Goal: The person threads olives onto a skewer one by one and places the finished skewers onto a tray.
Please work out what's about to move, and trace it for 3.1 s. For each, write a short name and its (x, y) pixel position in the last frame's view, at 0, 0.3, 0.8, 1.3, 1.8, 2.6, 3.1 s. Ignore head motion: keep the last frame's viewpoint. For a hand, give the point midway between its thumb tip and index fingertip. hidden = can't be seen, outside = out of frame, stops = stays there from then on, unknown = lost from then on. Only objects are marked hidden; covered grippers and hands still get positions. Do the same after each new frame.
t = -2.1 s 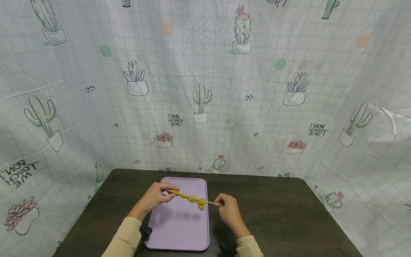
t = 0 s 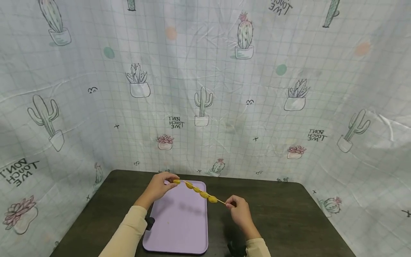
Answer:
wooden skewer with olives: (204, 195) (203, 197) (203, 198) (202, 200) (201, 201) (195, 204) (191, 200)
yellow-green olive: (177, 181) (179, 181) (180, 186) (180, 186) (180, 188) (174, 190) (177, 187)
left hand: (186, 182) (188, 181) (190, 185) (189, 186) (189, 188) (181, 190) (174, 189)
right hand: (233, 203) (232, 205) (232, 205) (231, 207) (230, 209) (225, 211) (216, 207)

